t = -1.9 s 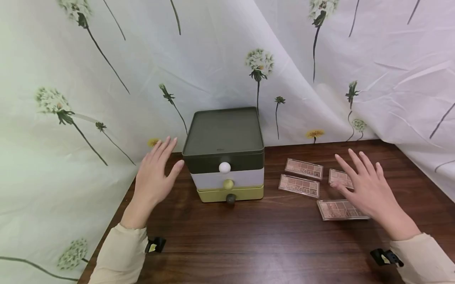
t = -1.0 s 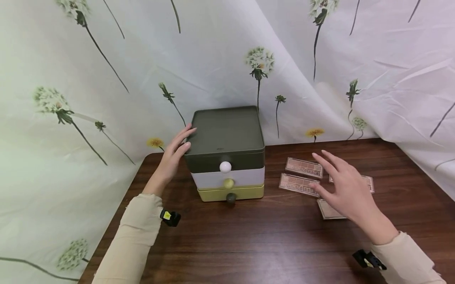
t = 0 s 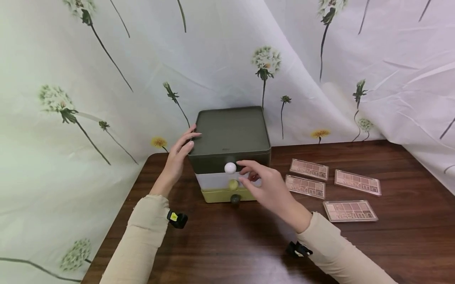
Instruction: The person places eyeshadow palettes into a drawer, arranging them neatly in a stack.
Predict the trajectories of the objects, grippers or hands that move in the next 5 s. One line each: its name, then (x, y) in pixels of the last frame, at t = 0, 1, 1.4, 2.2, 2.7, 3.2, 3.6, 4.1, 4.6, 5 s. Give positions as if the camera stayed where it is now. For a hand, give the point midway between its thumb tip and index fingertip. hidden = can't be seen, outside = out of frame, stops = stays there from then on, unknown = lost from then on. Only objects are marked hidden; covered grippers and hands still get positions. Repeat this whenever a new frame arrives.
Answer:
dark green drawer with white knob: (230, 162) (230, 165) (230, 170) (230, 179) (231, 182) stops
right hand: (229, 172) (221, 177) (222, 186) (222, 203) (223, 209) (222, 211) (229, 219) (269, 223) (304, 216) (323, 215)

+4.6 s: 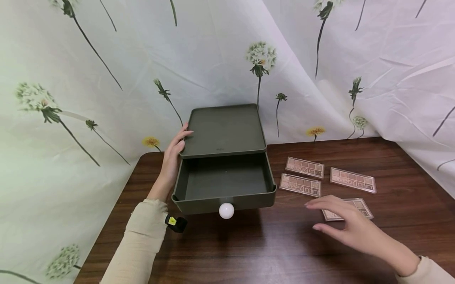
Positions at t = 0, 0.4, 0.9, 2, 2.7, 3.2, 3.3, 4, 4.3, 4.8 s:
eyeshadow palette: (346, 209) (346, 209) (345, 209) (340, 207) (319, 192) (292, 170) (285, 166) (238, 168) (227, 175) (226, 183)
right hand: (301, 217) (320, 214) (331, 213) (326, 209) (306, 196) (280, 173) (274, 169) (228, 171) (215, 176) (213, 187)

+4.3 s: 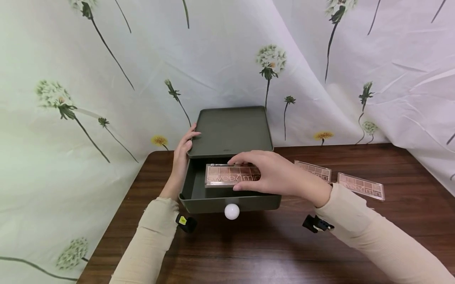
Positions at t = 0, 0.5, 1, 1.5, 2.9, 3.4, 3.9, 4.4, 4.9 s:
eyeshadow palette: (233, 176) (231, 184) stops
right hand: (222, 177) (220, 187) (223, 188) (220, 184) (292, 171) (292, 176) (290, 184) (288, 188) (291, 183)

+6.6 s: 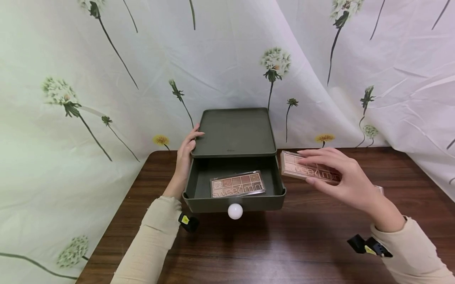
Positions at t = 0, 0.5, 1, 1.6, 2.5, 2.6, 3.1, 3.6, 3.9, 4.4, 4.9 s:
eyeshadow palette: (311, 167) (283, 170) (251, 171) (236, 179) (239, 183) stops
right hand: (295, 171) (266, 173) (235, 178) (221, 183) (223, 186) (223, 185) (246, 175) (296, 171) (315, 175) (333, 179) (343, 183)

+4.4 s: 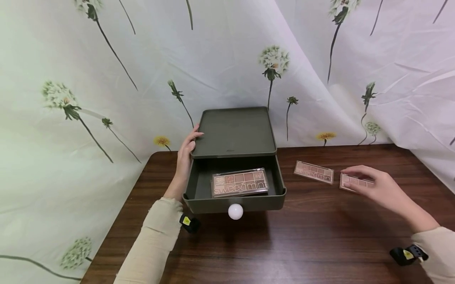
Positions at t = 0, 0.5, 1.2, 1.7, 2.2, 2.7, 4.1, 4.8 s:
eyeshadow palette: (363, 186) (363, 186) (361, 186) (362, 187) (362, 183) (352, 179) (316, 168) (269, 167)
right hand: (335, 177) (345, 181) (340, 185) (340, 186) (342, 181) (333, 177) (293, 169) (246, 170)

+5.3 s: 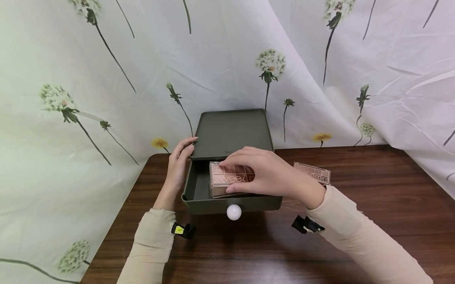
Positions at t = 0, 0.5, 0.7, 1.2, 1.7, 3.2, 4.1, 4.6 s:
right hand: (216, 180) (215, 186) (215, 186) (220, 181) (257, 170) (298, 169) (296, 172) (297, 168)

